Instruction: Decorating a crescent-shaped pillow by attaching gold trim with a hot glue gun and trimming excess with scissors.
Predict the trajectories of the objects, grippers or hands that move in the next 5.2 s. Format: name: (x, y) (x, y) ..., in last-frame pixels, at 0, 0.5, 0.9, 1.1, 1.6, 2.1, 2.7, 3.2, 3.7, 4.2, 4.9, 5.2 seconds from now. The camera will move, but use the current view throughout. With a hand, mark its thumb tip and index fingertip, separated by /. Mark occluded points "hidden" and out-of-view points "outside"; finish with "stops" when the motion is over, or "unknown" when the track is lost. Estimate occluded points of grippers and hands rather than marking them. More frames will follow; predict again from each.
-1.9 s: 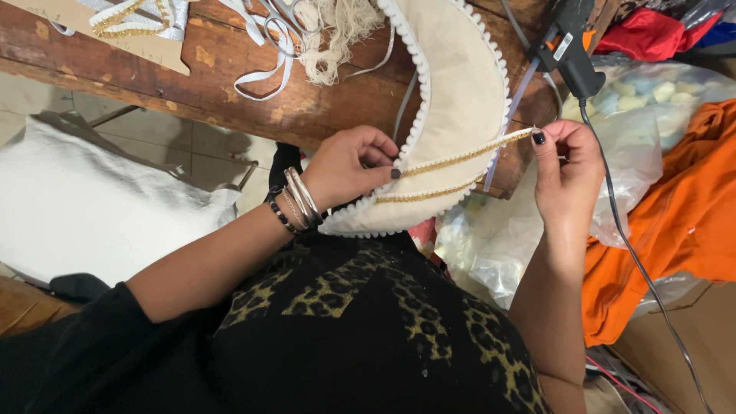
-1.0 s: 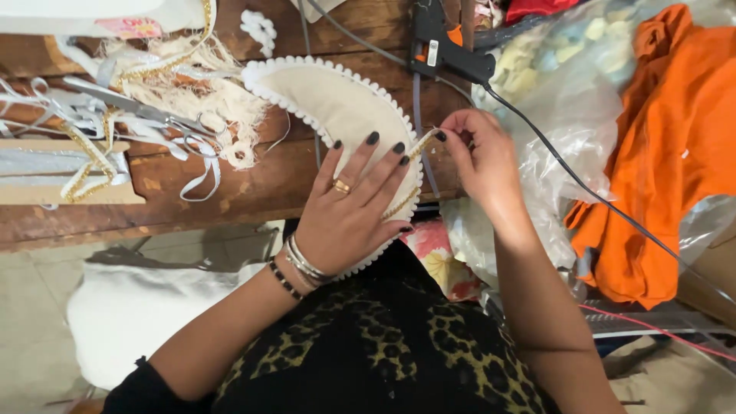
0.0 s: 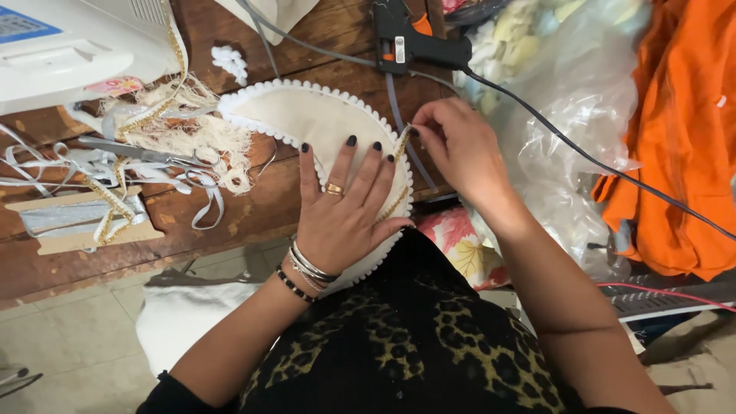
cream crescent pillow with pom-pom edge: (351, 132) (355, 133) (358, 134) (355, 132) (355, 137) (344, 127) (318, 171) stops
short gold and white trim strip: (398, 147) (399, 144) (402, 143) (405, 142) (400, 143) (389, 168) (123, 287) outside outside outside (1, 265) outside
silver metal scissors: (149, 155) (149, 155) (149, 155) (149, 155) (149, 155) (149, 155) (149, 155) (162, 156) (90, 204) (6, 327) (27, 306) (50, 293)
left hand: (416, 222)/(393, 162) (424, 210)/(399, 157) (426, 207)/(400, 157) (425, 204)/(400, 156) (397, 150)/(396, 136) (391, 178)/(395, 168) (120, 304)/(125, 287) outside outside outside outside/(21, 265) outside/(17, 268)
right hand: (416, 126)/(418, 119) (413, 129)/(416, 121) (418, 130)/(421, 122) (423, 130)/(426, 123) (427, 137)/(427, 133) (423, 151)/(424, 144) (194, 194)/(173, 176) (196, 182)/(191, 155) (116, 240)/(136, 229) (4, 388)/(100, 342) (41, 353)/(110, 331) (66, 336)/(124, 319)

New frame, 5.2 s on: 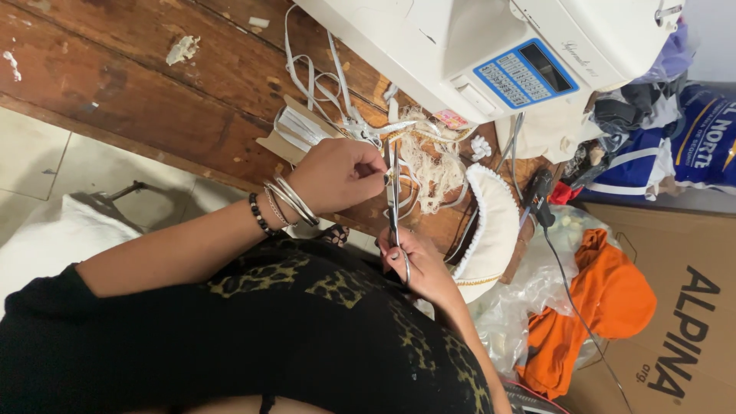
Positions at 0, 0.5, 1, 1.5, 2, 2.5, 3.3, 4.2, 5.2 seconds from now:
short gold and white trim strip: (391, 173) (388, 175) (389, 182) (391, 182) (390, 184) (356, 183) (404, 254) (454, 277) (530, 313)
silver metal scissors: (394, 209) (393, 212) (391, 215) (392, 215) (398, 217) (416, 173) (432, 186) stops
black and orange hot glue gun: (539, 198) (539, 198) (539, 198) (539, 198) (539, 198) (539, 198) (539, 198) (539, 198) (632, 251)
left hand: (389, 181)/(384, 178) (384, 184)/(381, 181) (387, 189)/(380, 187) (388, 189)/(384, 186) (386, 191)/(386, 185) (350, 199)/(354, 191) (396, 260)/(397, 257) (450, 281)/(449, 278) (530, 318)/(527, 317)
right hand: (389, 245)/(383, 253) (386, 250)/(381, 255) (382, 256)/(379, 260) (381, 256)/(377, 261) (381, 244)/(379, 246) (436, 210)/(435, 189) (505, 378)/(497, 380) (618, 407)/(618, 405) (601, 261)/(622, 246)

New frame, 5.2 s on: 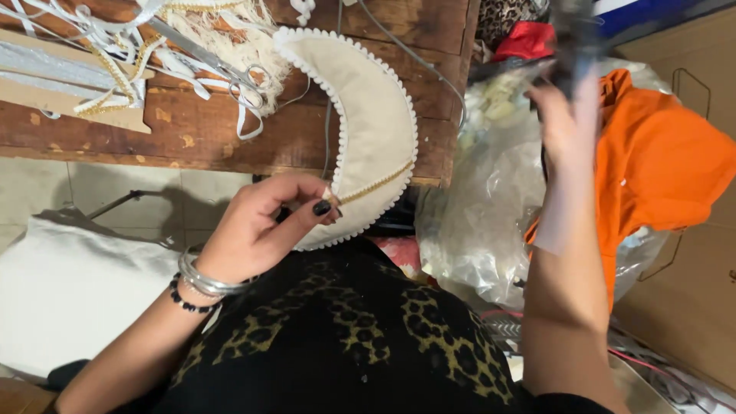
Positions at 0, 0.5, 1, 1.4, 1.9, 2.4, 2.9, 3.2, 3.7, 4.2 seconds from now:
cream crescent pillow with pom-pom edge: (376, 129) (376, 129) (376, 129) (380, 125) (392, 111) (394, 100) (392, 92) stops
short gold and white trim strip: (329, 197) (433, 189) (398, 218) (293, 212) (317, 231) stops
black and orange hot glue gun: (572, 52) (503, 169) (496, 176) (447, 195) (377, 190) (370, 178) (368, 177) (367, 178) (369, 177) (379, 180)
left hand: (325, 204)/(330, 204) (425, 193)/(433, 188) (377, 226)/(386, 224) (282, 225)/(288, 215) (311, 238)/(317, 233) (311, 241)/(321, 237) stops
right hand: (524, 90)/(550, 48) (425, 197)/(452, 171) (443, 195)/(458, 182) (424, 213)/(420, 222) (380, 214)/(384, 220) (382, 204)/(385, 203) (382, 200)/(389, 201) (382, 202)/(389, 202) (386, 205)/(393, 199) (394, 205)/(403, 201)

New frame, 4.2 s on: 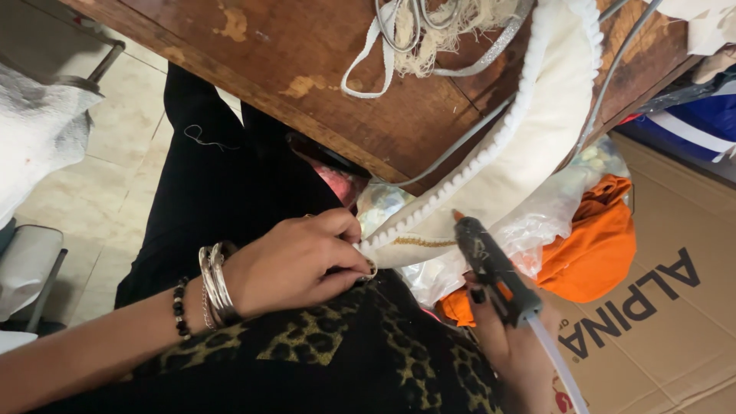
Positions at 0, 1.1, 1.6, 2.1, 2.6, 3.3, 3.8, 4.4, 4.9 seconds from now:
cream crescent pillow with pom-pom edge: (541, 129) (532, 136) (517, 140) (489, 147) (473, 144) (460, 140) (456, 140) (451, 130) (459, 131)
short gold and white trim strip: (371, 268) (366, 264) (366, 263) (359, 259) (356, 259) (352, 255) (351, 257) (329, 250) (314, 245)
black and orange hot glue gun: (497, 270) (522, 270) (509, 269) (511, 261) (504, 254) (513, 237) (509, 240) (551, 230) (556, 152)
left hand: (359, 279)/(366, 275) (352, 271)/(360, 266) (352, 269)/(362, 265) (343, 266)/(356, 261) (340, 264)/(354, 258) (335, 262)/(348, 256) (336, 263)/(349, 257) (318, 255)/(328, 246) (299, 259)/(307, 248)
right hand: (481, 289)/(479, 275) (498, 284)/(492, 273) (492, 282)/(488, 272) (498, 273)/(493, 268) (488, 268)/(488, 264) (502, 253)/(500, 252) (502, 253)/(499, 249) (536, 242)/(549, 231) (540, 201)/(592, 160)

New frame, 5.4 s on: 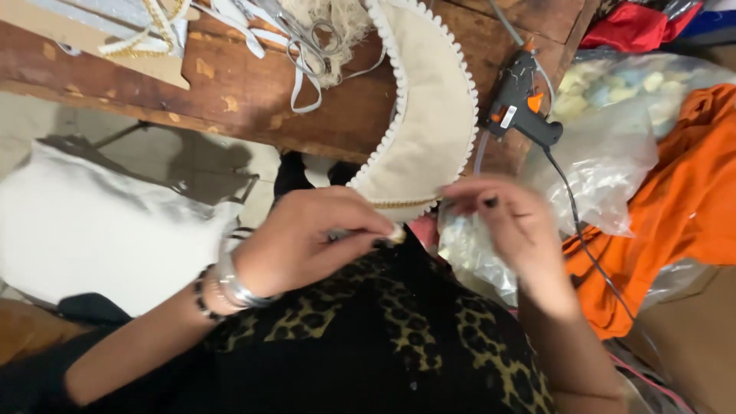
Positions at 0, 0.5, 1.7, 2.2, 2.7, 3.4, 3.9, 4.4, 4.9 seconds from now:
cream crescent pillow with pom-pom edge: (437, 121) (437, 121) (437, 121) (437, 121) (437, 121) (437, 121) (437, 121) (437, 121) (437, 104)
short gold and white trim strip: (396, 235) (426, 242) (430, 168) (428, 168) (427, 168) (425, 169) stops
left hand: (376, 238)/(391, 231) (411, 243)/(432, 233) (368, 174)/(367, 169) (363, 171)/(362, 168) (368, 169)/(362, 166) (368, 176)/(364, 173) stops
right hand: (494, 190)/(450, 190) (444, 238)/(436, 225) (483, 165)/(499, 155) (486, 166)/(501, 153) (490, 167)/(506, 155) (486, 160)/(503, 148) (484, 159)/(501, 144) (476, 156)/(492, 140) (474, 155)/(492, 138)

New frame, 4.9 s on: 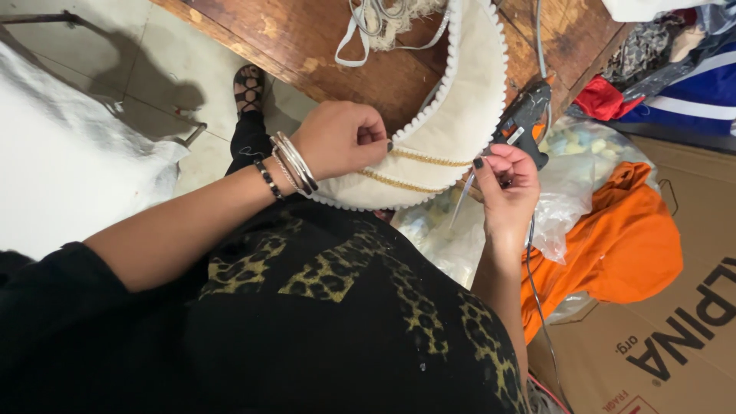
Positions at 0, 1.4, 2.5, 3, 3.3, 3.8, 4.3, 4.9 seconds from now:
cream crescent pillow with pom-pom edge: (470, 100) (470, 103) (552, 99) hidden hidden hidden outside (470, 76)
short gold and white trim strip: (432, 160) (430, 158) (487, 161) outside hidden hidden outside (431, 107)
left hand: (391, 150)/(380, 145) (385, 146)/(379, 130) (404, 207)/(426, 131) outside outside outside (553, 155)/(661, 18) (347, 161)/(368, 96)
right hand: (479, 158)/(498, 148) (480, 156)/(508, 145) (534, 178)/(563, 142) outside unknown

